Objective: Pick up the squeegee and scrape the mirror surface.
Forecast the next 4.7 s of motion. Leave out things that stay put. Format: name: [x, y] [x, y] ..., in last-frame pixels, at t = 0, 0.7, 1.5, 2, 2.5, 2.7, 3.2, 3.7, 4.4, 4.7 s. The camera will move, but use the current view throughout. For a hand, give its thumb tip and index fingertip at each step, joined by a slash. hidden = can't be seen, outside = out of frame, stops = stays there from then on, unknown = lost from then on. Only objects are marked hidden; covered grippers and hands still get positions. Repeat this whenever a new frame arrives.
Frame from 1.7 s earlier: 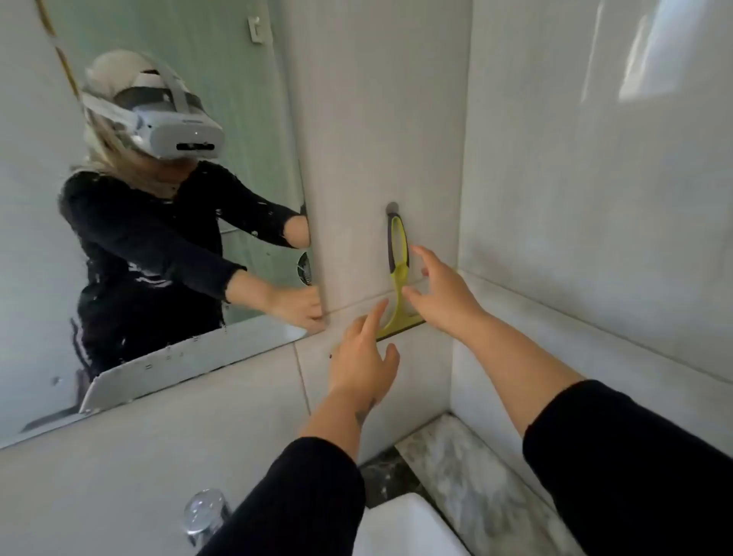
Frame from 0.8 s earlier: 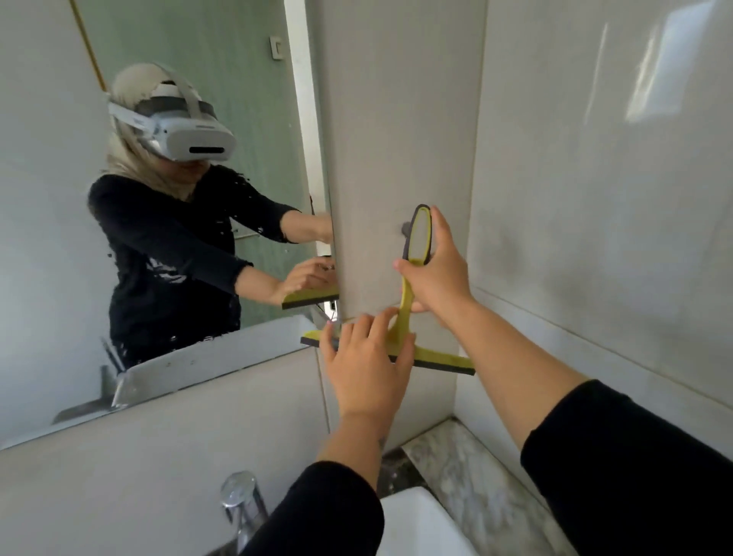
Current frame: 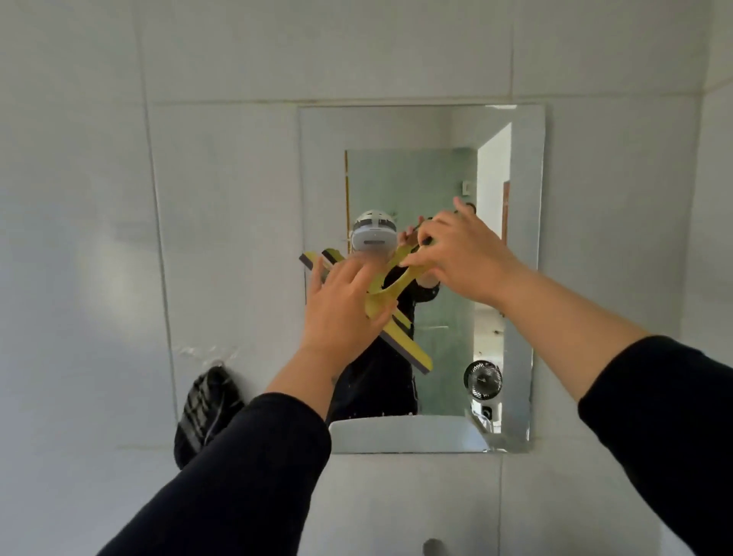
yellow and grey squeegee: [393, 291] [332, 122] [372, 133] [444, 138] [508, 136] [514, 149] [478, 184] [384, 204] [393, 232] [430, 235]
left hand: [393, 299]/[385, 272] [359, 270]/[332, 230] [388, 277]/[360, 226] [392, 286]/[368, 230] [395, 286]/[368, 228] [395, 288]/[367, 229] [392, 283]/[364, 231] [362, 297]/[323, 249] [359, 287]/[316, 242] [383, 296]/[351, 249]
right hand: [420, 268]/[401, 260] [355, 123]/[329, 101] [392, 135]/[360, 112] [467, 144]/[437, 122] [527, 153]/[510, 126] [522, 163]/[513, 137] [470, 195]/[479, 170] [380, 216]/[388, 188] [412, 239]/[385, 215] [446, 243]/[420, 221]

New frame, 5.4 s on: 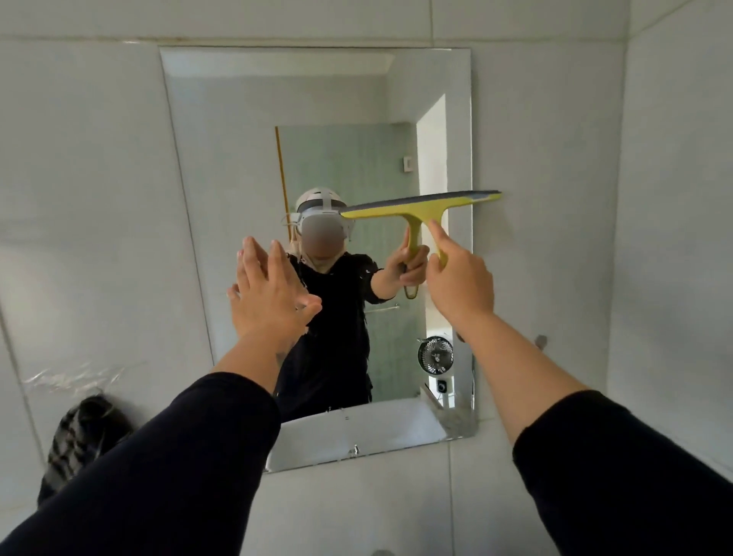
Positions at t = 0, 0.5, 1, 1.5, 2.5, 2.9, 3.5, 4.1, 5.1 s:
yellow and grey squeegee: [435, 229] [392, 252] [289, 287] [312, 304] [425, 317] [413, 340] [319, 365] [314, 389] [449, 381]
left hand: [318, 296]/[272, 240] [303, 290]/[263, 237] [232, 301]/[186, 253] [264, 330]/[232, 280] [319, 341]/[299, 286] [319, 340]/[299, 287] [254, 348]/[228, 308] [267, 378]/[242, 337] [335, 373]/[313, 322]
right hand: [437, 251]/[429, 214] [384, 273]/[393, 239] [288, 310]/[293, 270] [340, 315]/[301, 290] [432, 344]/[422, 305] [410, 369]/[407, 325] [323, 396]/[317, 361] [348, 411]/[304, 374] [459, 410]/[444, 370]

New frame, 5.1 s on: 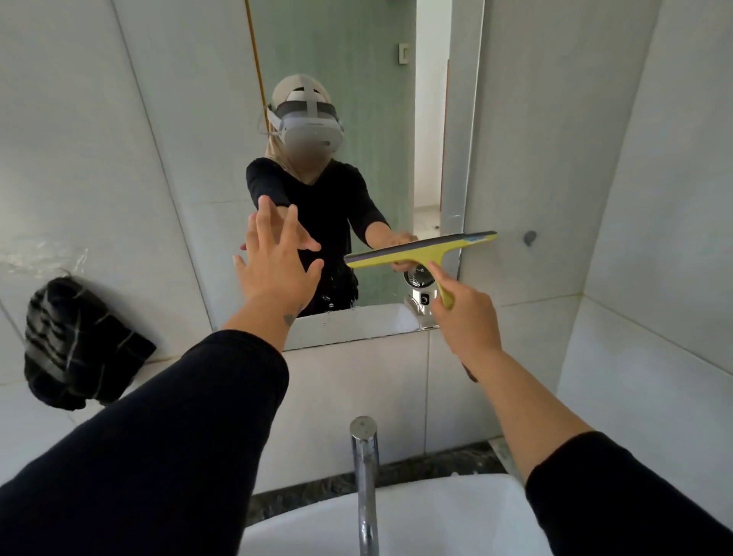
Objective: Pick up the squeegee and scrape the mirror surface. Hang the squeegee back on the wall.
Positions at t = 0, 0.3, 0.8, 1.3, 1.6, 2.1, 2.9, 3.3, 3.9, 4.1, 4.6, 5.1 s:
yellow and grey squeegee: [434, 269] [423, 289] [355, 314] [260, 343] [270, 354] [345, 344] [429, 347] [444, 361] [498, 397] [506, 392] [521, 382] [530, 351]
left hand: [318, 259]/[293, 205] [314, 262]/[290, 207] [256, 281]/[231, 236] [232, 297]/[207, 254] [249, 329]/[224, 286] [302, 346]/[286, 295] [367, 351]/[364, 298] [370, 355]/[364, 299] [483, 340]/[474, 303] [478, 337]/[479, 297] [457, 334]/[448, 292] [462, 325]/[435, 298]
right hand: [442, 296]/[430, 258] [423, 318]/[418, 276] [359, 334]/[361, 296] [291, 355]/[280, 316] [311, 368]/[281, 326] [391, 353]/[345, 317] [437, 361]/[425, 325] [449, 376]/[438, 343] [509, 402]/[487, 373] [523, 413]/[511, 376] [583, 348]/[591, 358] [568, 301]/[602, 295]

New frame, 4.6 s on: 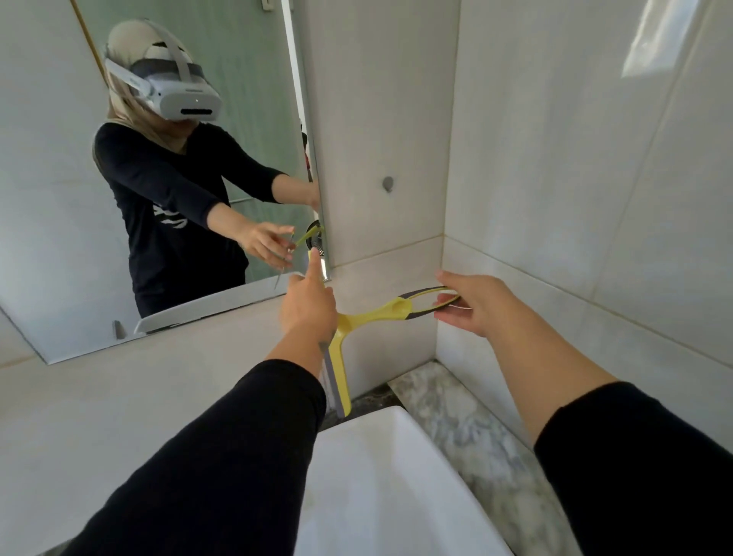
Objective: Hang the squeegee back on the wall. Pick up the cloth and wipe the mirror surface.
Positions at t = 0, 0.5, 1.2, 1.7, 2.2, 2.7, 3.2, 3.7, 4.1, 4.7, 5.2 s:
yellow and grey squeegee: [371, 316] [379, 292] [396, 257] [391, 256] [354, 290] stops
left hand: [323, 285]/[310, 245] [328, 275]/[300, 253] [356, 308]/[359, 285] [351, 308]/[350, 285] [180, 288]/[188, 267] outside outside outside outside outside outside
right hand: [431, 278]/[439, 286] [416, 237]/[443, 228] [387, 203]/[391, 180] [369, 224]/[389, 185] [215, 241]/[223, 215] outside outside outside outside outside outside

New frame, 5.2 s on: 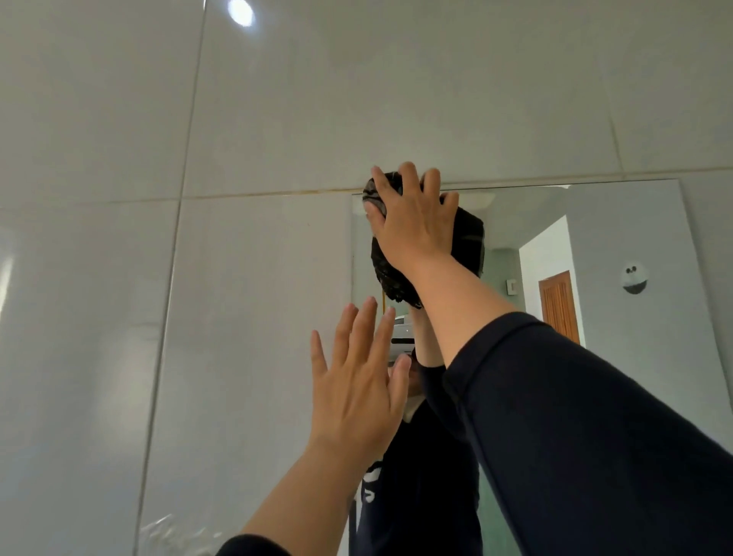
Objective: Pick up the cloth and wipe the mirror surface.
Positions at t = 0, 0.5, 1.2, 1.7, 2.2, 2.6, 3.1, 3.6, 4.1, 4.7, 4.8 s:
black plaid cloth: [421, 243] [551, 241] [688, 282] [520, 279] [404, 331] [492, 378] [676, 393] [691, 486] [459, 456] outside [526, 554]
left hand: [403, 355]/[387, 305] [480, 350]/[449, 296] [520, 357]/[487, 307] [413, 361]/[392, 316] [373, 415]/[322, 351] [434, 461]/[393, 385] [476, 476]/[435, 399] [472, 497]/[444, 421] [374, 507]/[362, 437] outside/[370, 501] outside/[402, 497]
right hand: [373, 200]/[383, 163] [502, 193]/[512, 161] [649, 223]/[673, 195] [469, 230]/[485, 199] [346, 309]/[348, 278] [430, 346]/[428, 311] [619, 339]/[630, 307] [644, 422]/[667, 394] [405, 425]/[414, 381] [421, 524]/[419, 474] [455, 513]/[454, 464]

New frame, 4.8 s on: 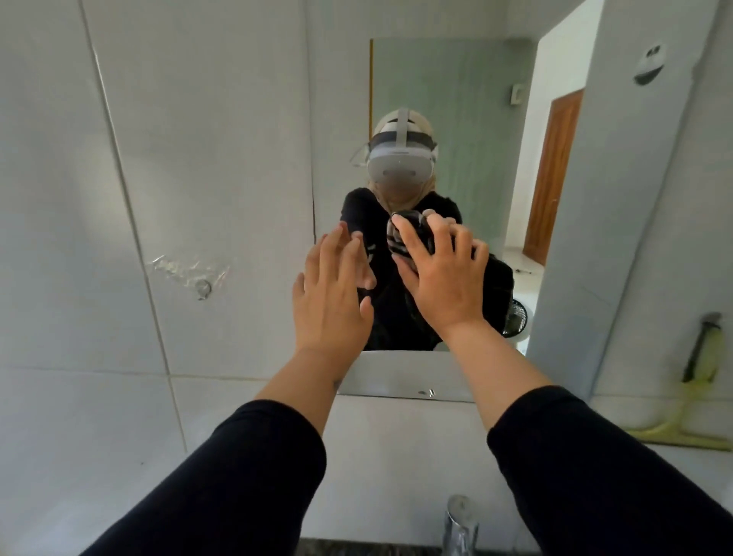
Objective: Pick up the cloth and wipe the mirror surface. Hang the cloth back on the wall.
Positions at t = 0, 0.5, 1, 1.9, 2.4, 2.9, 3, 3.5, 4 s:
black plaid cloth: [449, 273] [584, 291] [563, 343] [378, 365] [461, 398] [587, 422] [587, 431] [453, 412] [223, 359]
left hand: [368, 299]/[356, 235] [428, 319]/[419, 252] [430, 319]/[417, 255] [318, 392]/[288, 343] [389, 425]/[384, 369] [481, 433]/[481, 384] [522, 429]/[518, 381] [416, 373]/[418, 327] [158, 319]/[182, 294]
right hand: [401, 251]/[405, 217] [562, 247]/[586, 222] [553, 302]/[581, 283] [325, 359]/[318, 329] [418, 376]/[419, 347] [564, 384]/[586, 354] [563, 385]/[580, 353] [465, 354]/[446, 329] [210, 312]/[209, 286]

